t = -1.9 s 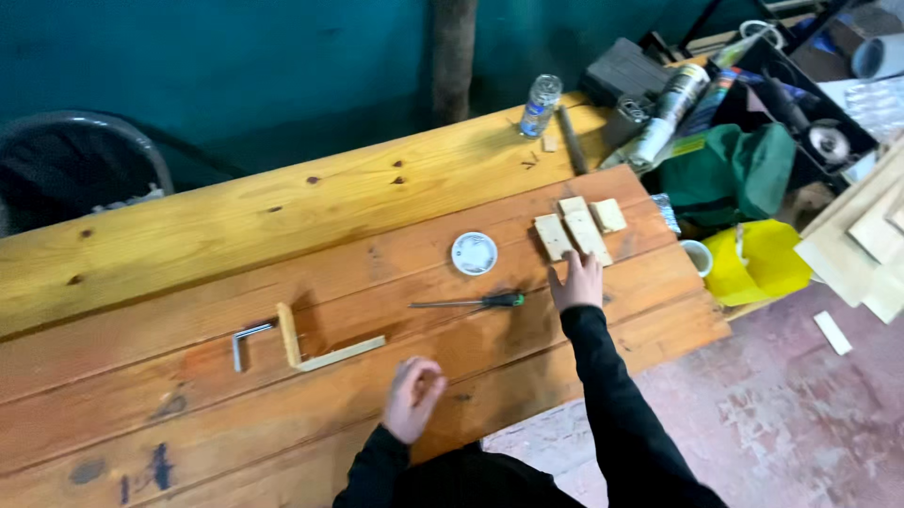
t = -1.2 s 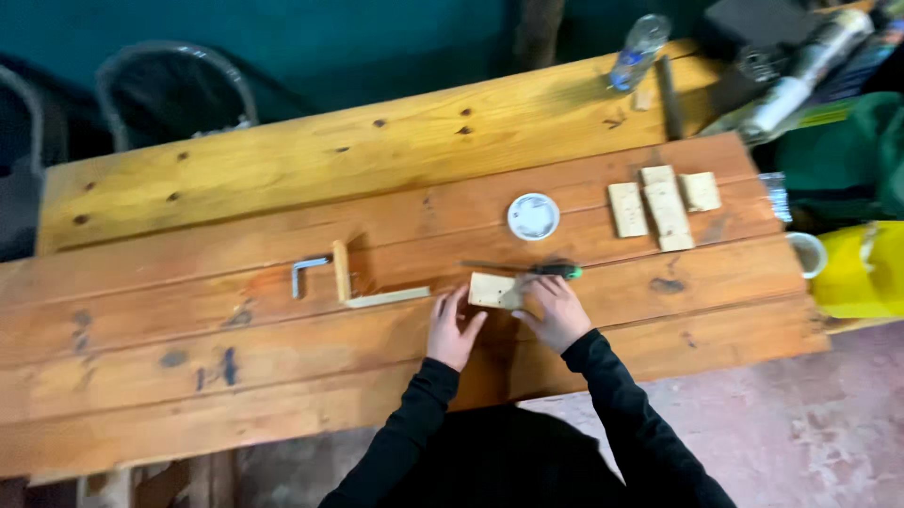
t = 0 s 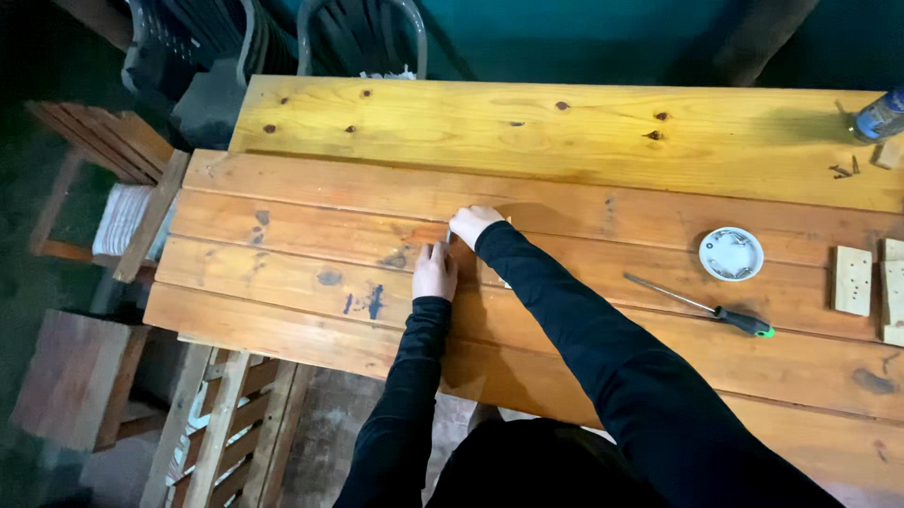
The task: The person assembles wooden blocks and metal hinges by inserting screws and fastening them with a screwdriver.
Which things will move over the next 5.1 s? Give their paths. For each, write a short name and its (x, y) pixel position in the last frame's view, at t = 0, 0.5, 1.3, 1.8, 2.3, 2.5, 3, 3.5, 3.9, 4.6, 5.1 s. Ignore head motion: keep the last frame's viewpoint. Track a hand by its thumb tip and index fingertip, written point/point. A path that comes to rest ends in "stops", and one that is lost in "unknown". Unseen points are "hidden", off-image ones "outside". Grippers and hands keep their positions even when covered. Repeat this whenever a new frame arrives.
small wooden block with holes: (601, 338) (601, 338) (601, 338) (609, 326) stops
metal angle bracket: (449, 236) (476, 250) (644, 350) (640, 344) (641, 340) (642, 340) (639, 339) (642, 340) (643, 340) (646, 341) (639, 337)
left hand: (448, 257)/(446, 254) (475, 262)/(468, 246) (597, 354)/(600, 340) (592, 345)/(593, 323) (596, 339)/(590, 327) (599, 340)/(591, 330) (590, 342)/(582, 329) (635, 358)/(632, 348) (619, 361)/(616, 345) (619, 359)/(620, 343) (615, 354)/(614, 344)
right hand: (463, 229)/(461, 228) (484, 248)/(488, 247) (624, 357)/(626, 344) (625, 345)/(628, 339) (625, 345)/(631, 338) (628, 345)/(631, 338) (625, 344)/(628, 336) (627, 349)/(628, 335) (624, 343)/(627, 334) (626, 344)/(631, 336) (713, 256)/(718, 253)

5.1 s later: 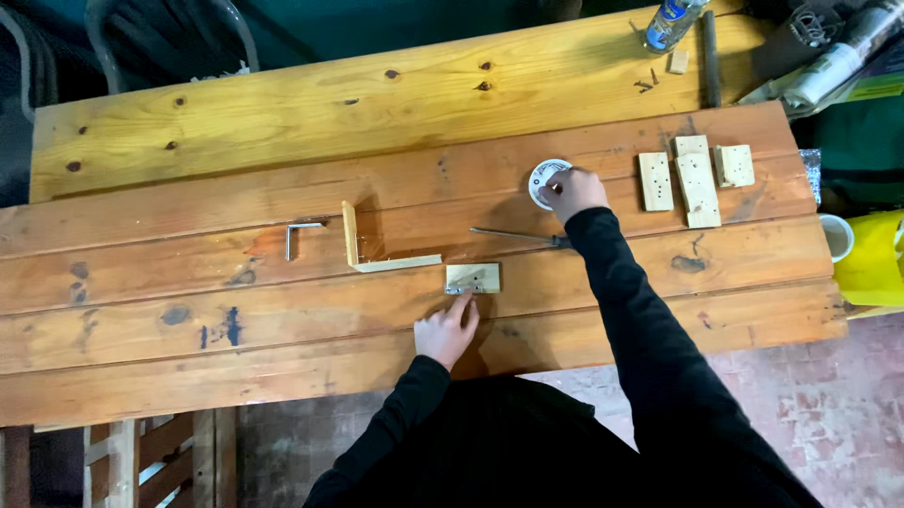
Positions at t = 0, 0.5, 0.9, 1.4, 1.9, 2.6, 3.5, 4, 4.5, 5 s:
small wooden block with holes: (473, 278) (473, 278) (473, 278) (465, 277) (484, 270) (485, 269) (490, 279) stops
metal angle bracket: (462, 288) (462, 287) (463, 288) (460, 287) (472, 269) stops
screwdriver with black and green handle: (544, 238) (544, 238) (544, 238) (544, 238) (544, 238) (544, 238) (560, 234) (508, 267) (503, 267) (490, 268)
left hand: (474, 306)/(471, 297) (472, 305)/(472, 294) (471, 306)/(471, 297) (470, 307)/(469, 296) (473, 297)/(476, 282) (476, 296)/(479, 286) (482, 289)/(478, 282) stops
right hand: (545, 190)/(549, 186) (545, 194)/(551, 197) (486, 279)/(484, 276) (478, 285)/(478, 282) (483, 290)/(491, 288) (482, 289)/(489, 286) (560, 238)/(572, 217) (502, 266)/(517, 251) (497, 265)/(508, 248) (475, 272)/(491, 255)

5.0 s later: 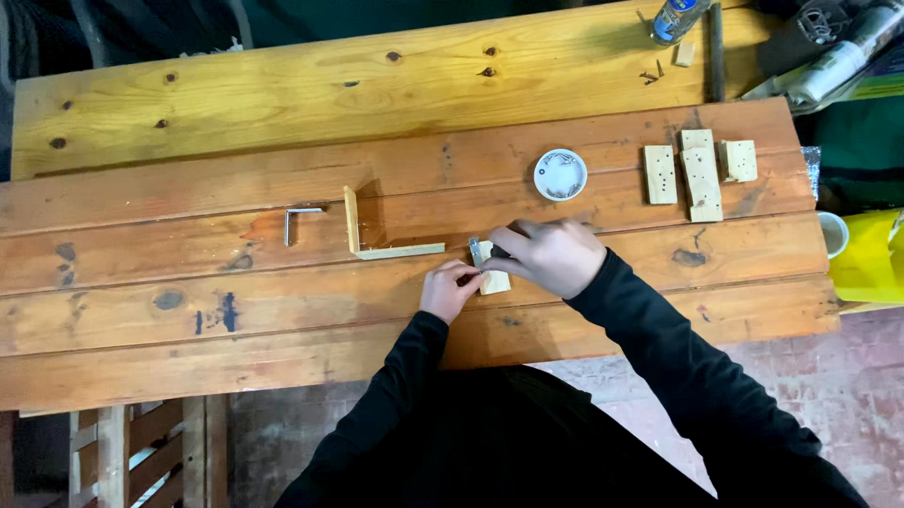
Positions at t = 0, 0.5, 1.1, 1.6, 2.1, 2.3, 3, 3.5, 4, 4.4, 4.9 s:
right hand: (485, 258)/(502, 241) (489, 268)/(488, 263) (479, 255)/(510, 238) (505, 257)/(505, 247) (492, 263)/(499, 244) (493, 270)/(493, 270) (499, 268)/(505, 278) (501, 262)/(498, 250) (506, 258)/(511, 251) (506, 259)/(509, 256) (500, 260)/(515, 251)

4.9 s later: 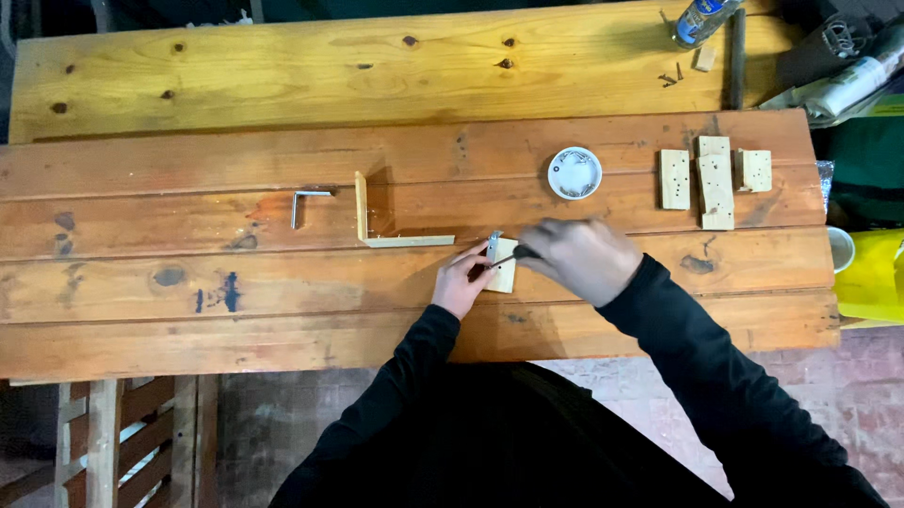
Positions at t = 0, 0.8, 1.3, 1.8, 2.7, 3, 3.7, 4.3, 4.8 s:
screwdriver with black and green handle: (517, 254) (513, 261) (521, 254) (518, 259) (603, 251) stops
left hand: (494, 271)/(493, 263) (492, 271)/(494, 262) (491, 271)/(494, 261) (490, 270)/(492, 261) (504, 294)/(483, 225) stops
right hand: (518, 258)/(534, 249) (523, 264)/(528, 264) (538, 259)/(535, 248) (517, 253)/(541, 258) (596, 192)/(601, 189) (587, 157)/(584, 162) (581, 164)/(581, 161) (498, 248)/(494, 242) (489, 245)/(491, 244)

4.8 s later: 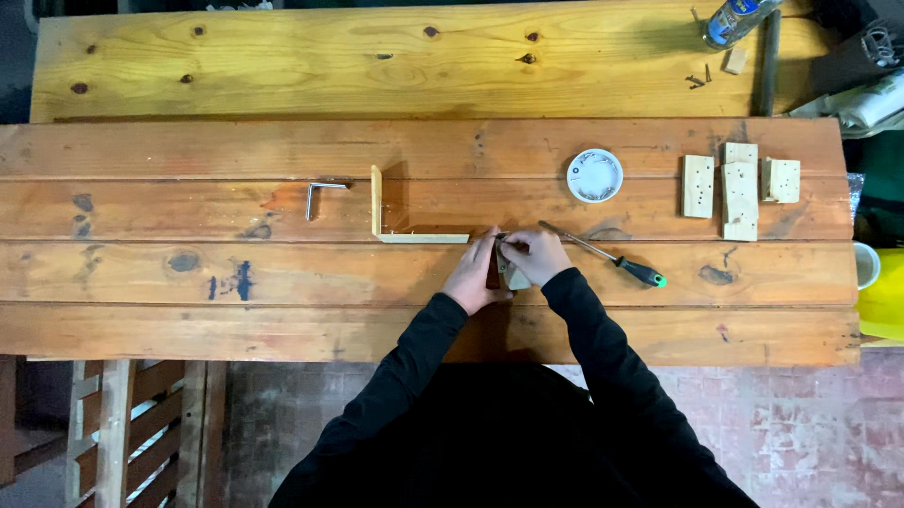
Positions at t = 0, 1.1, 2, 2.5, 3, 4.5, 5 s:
screwdriver with black and green handle: (616, 260) (616, 260) (564, 241) (536, 237) (530, 232) (514, 231) (520, 227)
left hand: (513, 295)/(497, 227) (497, 252)/(500, 247) stops
right hand: (501, 247)/(503, 245) (542, 246)/(555, 240) (561, 240)/(574, 226) (533, 233)/(538, 218) (531, 234)/(533, 219) (515, 249)/(510, 238) (529, 234)/(521, 233)

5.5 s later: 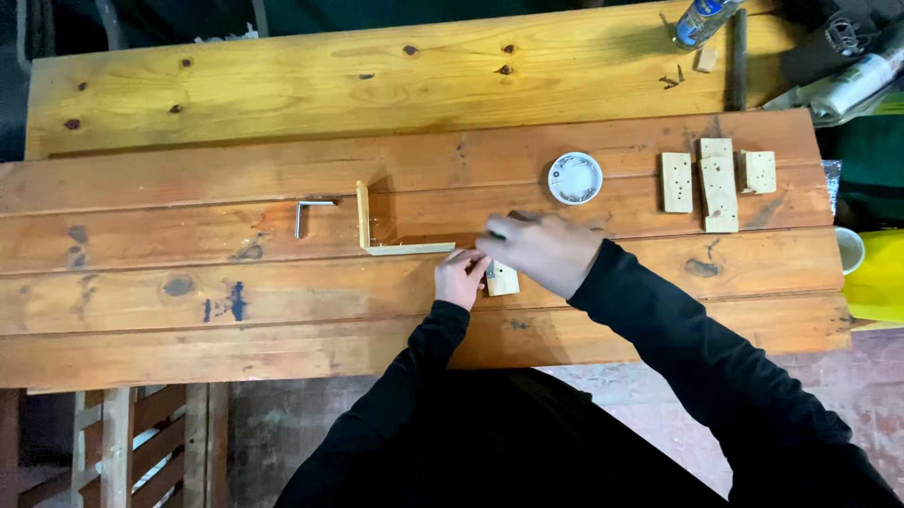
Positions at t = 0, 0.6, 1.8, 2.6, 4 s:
small wooden block with holes: (503, 277) (502, 273) (503, 280) (504, 269) (521, 325)
metal angle bracket: (490, 268) (489, 261) (491, 270) (493, 250) (523, 313)
screwdriver with black and green handle: (494, 237) (484, 243) (475, 234) (559, 256) (703, 219)
small wooden block with holes: (677, 182) (677, 182) (677, 182) (677, 182) (656, 194)
left hand: (489, 259)/(486, 254) (488, 258)/(487, 254) (489, 260)/(487, 256) (495, 260)/(487, 252) (523, 316)/(526, 298)
right hand: (498, 245)/(495, 245) (495, 239)/(508, 241) (509, 237)/(509, 250) (558, 250)/(574, 249) (649, 227)/(669, 231)

